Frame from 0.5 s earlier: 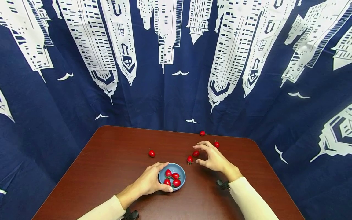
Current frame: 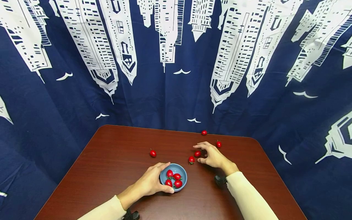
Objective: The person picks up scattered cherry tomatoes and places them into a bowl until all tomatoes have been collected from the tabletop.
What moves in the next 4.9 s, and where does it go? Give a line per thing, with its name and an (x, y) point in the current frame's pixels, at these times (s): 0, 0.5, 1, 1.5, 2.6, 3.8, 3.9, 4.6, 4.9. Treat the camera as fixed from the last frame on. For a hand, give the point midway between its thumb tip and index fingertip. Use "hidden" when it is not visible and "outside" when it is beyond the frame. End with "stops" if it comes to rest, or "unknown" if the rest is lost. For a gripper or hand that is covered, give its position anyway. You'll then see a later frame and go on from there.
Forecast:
red cherry tomato: (197, 154) (197, 154) (198, 153) (201, 152) (194, 154) (178, 165) (178, 166) (174, 170) (174, 170)
right hand: (200, 153) (200, 154) (201, 154) (203, 153) (197, 155) (181, 166) (180, 167) (177, 164) (178, 164)

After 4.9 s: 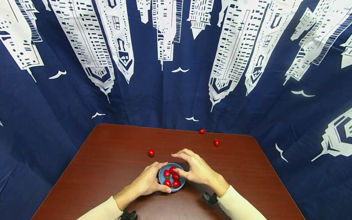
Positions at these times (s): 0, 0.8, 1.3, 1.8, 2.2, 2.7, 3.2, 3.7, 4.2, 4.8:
red cherry tomato: (189, 159) (189, 159) (189, 159) (189, 159) (191, 160) (191, 160) (191, 160) (189, 160) (184, 163) (178, 169)
right hand: (177, 164) (186, 158) (190, 158) (191, 159) (192, 161) (192, 162) (192, 162) (189, 162) (184, 165) (179, 172)

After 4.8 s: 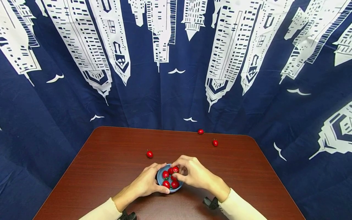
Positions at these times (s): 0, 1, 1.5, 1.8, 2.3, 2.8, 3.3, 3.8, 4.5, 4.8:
red cherry tomato: (175, 169) (171, 176) stops
right hand: (177, 172) (174, 175) (178, 170) (182, 168) (188, 161) (196, 152) (204, 146) (212, 142) (216, 140) (215, 142)

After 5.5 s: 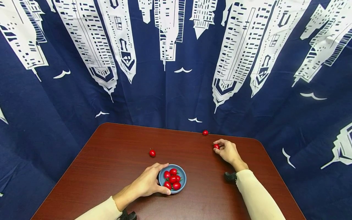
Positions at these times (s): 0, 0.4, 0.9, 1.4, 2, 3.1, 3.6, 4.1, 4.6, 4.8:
red cherry tomato: (217, 147) (212, 147) (205, 147) (194, 151) (180, 160) (167, 172) (163, 179) stops
right hand: (218, 147) (214, 147) (206, 147) (194, 151) (181, 161) (168, 174) (168, 171) (172, 166) (180, 158) (184, 155)

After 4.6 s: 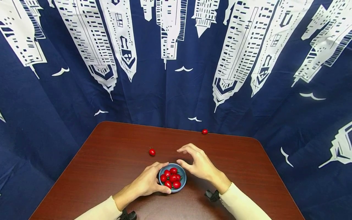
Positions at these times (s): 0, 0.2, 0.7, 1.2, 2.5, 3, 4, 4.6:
red cherry tomato: (205, 131) (205, 131) (205, 131) hidden (205, 137) (202, 140) (202, 144) (198, 147)
right hand: (181, 157) (184, 154) (193, 145) (202, 137) (204, 136) (204, 141) (204, 145) (199, 148)

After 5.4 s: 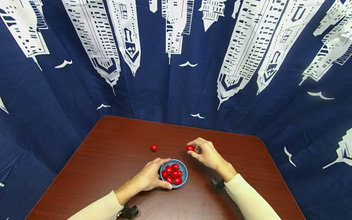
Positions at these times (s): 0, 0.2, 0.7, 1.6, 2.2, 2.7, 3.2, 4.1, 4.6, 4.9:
red cherry tomato: (190, 149) (187, 149) (179, 156) (168, 164) stops
right hand: (191, 149) (188, 150) (180, 157) (174, 161) (175, 161) (178, 163) (179, 166) (180, 172) stops

